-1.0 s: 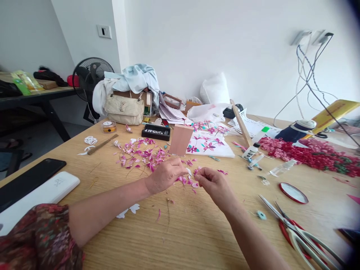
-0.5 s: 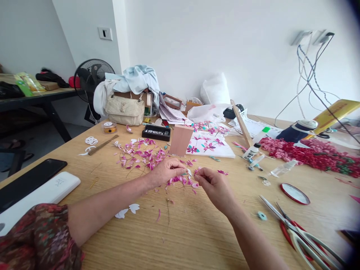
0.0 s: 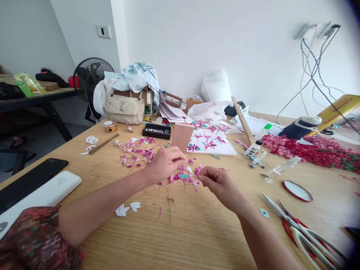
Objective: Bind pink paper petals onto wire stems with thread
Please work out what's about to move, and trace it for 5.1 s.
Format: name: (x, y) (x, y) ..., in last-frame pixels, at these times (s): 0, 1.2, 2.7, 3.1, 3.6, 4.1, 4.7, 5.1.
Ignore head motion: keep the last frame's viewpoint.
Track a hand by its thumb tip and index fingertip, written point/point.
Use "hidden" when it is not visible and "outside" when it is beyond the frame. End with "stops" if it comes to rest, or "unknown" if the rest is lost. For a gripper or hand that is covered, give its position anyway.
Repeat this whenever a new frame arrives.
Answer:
wire flower stem with teal and white petals: (186, 174) (182, 171) (185, 167) (186, 167) (189, 174) (200, 173) stops
left hand: (186, 162)/(188, 166) (196, 164)/(192, 166) (194, 158)/(193, 159) (192, 158)/(192, 161) (201, 168)/(197, 169) (204, 175)/(202, 177) (207, 178)/(202, 182) (204, 176)/(206, 183)
right hand: (199, 176)/(202, 184) (192, 173)/(188, 168) (192, 172)/(191, 171) (190, 174)/(193, 183) (230, 176)/(225, 169) (217, 174)/(208, 174) (216, 185)/(204, 186) (212, 174)/(210, 182)

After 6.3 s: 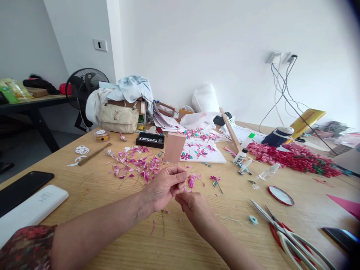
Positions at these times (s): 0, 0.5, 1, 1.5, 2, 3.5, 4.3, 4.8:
left hand: (190, 174)/(187, 177) (196, 182)/(189, 186) (191, 184)/(191, 190) (193, 182)/(187, 185) (190, 184)/(190, 192) (187, 184)/(188, 192) (187, 184)/(189, 191) (192, 182)/(190, 186)
right hand: (179, 198)/(177, 206) (212, 190)/(196, 180) (198, 182)/(197, 190) (207, 185)/(200, 183) (197, 184)/(197, 191) (199, 180)/(202, 188) (195, 183)/(201, 192) (199, 182)/(198, 179)

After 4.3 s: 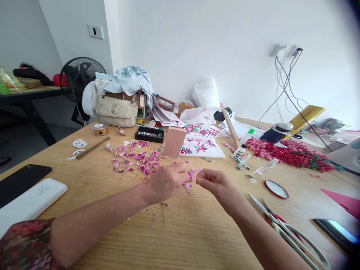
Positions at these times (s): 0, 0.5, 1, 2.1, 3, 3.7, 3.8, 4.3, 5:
right hand: (196, 177)/(201, 186) (200, 176)/(198, 173) (198, 180)/(197, 187) (197, 175)/(199, 183) (198, 174)/(200, 184) (194, 177)/(198, 185) (196, 174)/(198, 182) (197, 179)/(194, 182) (200, 180)/(195, 177)

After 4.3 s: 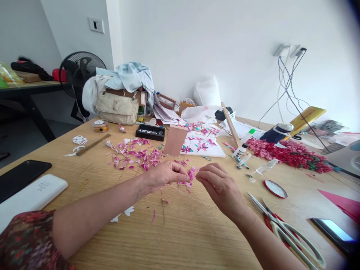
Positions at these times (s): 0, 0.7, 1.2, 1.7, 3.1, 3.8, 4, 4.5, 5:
wire flower stem with teal and white petals: (187, 181) (188, 179) (189, 177) (188, 184) (186, 173) (190, 178) (187, 176) (188, 177) (188, 179)
left hand: (193, 179)/(189, 183) (194, 177)/(188, 182) (187, 175)/(188, 181) (194, 181)/(190, 186) (186, 173)/(186, 177) (187, 178)/(188, 182) (186, 175)/(187, 179) (189, 177)/(190, 181) (189, 179)/(191, 182)
right hand: (199, 177)/(195, 181) (201, 179)/(196, 176) (196, 176)/(200, 183) (200, 179)/(195, 179) (207, 171)/(207, 176) (194, 177)/(201, 186) (202, 172)/(205, 181) (198, 175)/(198, 181) (196, 178)/(199, 186)

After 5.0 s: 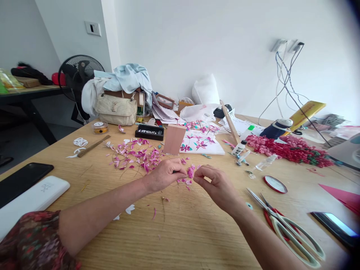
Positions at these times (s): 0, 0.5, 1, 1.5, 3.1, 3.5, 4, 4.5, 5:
wire flower stem with teal and white petals: (187, 177) (184, 172) (182, 163) (181, 166) (182, 162) (183, 164) (182, 158) (181, 156) (179, 154)
red-handled scissors: (273, 217) (273, 217) (273, 217) (273, 217) (273, 217) (273, 217) (261, 213) (239, 207) (199, 199)
large cream-handled scissors: (278, 221) (278, 221) (278, 221) (278, 221) (340, 236) (346, 244) (332, 232) stops
left hand: (188, 176)/(190, 179) (188, 171)/(188, 173) (183, 158)/(186, 164) (183, 158)/(182, 165) (185, 158)/(181, 164) (186, 159)/(183, 167) (184, 154)/(184, 162) (184, 152)/(182, 156) (183, 150)/(180, 153)
right hand: (195, 175)/(198, 184) (187, 173)/(190, 181) (192, 172)/(191, 179) (186, 174)/(184, 176) (319, 239)/(311, 228) (318, 244)/(310, 236) unknown

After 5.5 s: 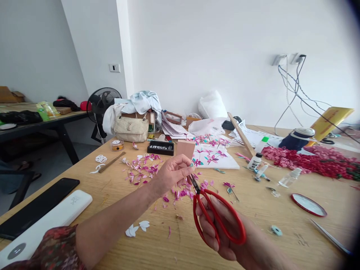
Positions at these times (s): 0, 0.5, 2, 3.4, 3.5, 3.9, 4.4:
wire flower stem with teal and white petals: (191, 170) (193, 172) (192, 171) (194, 176) (194, 176) (198, 179) (204, 178)
red-handled scissors: (210, 210) (208, 208) (211, 213) (211, 209) (212, 209) (301, 237) (313, 250)
left hand: (195, 168)/(192, 169) (197, 171)/(193, 173) (194, 170)/(192, 176) (196, 173)/(193, 180) (196, 172)/(193, 179) (202, 176)/(197, 183) (207, 176)/(204, 184)
right hand: (208, 196)/(200, 215) (203, 193)/(200, 213) (207, 202)/(201, 220) (206, 197)/(207, 219) (208, 199)/(208, 220) (290, 231)/(302, 244) (272, 220)/(274, 224)

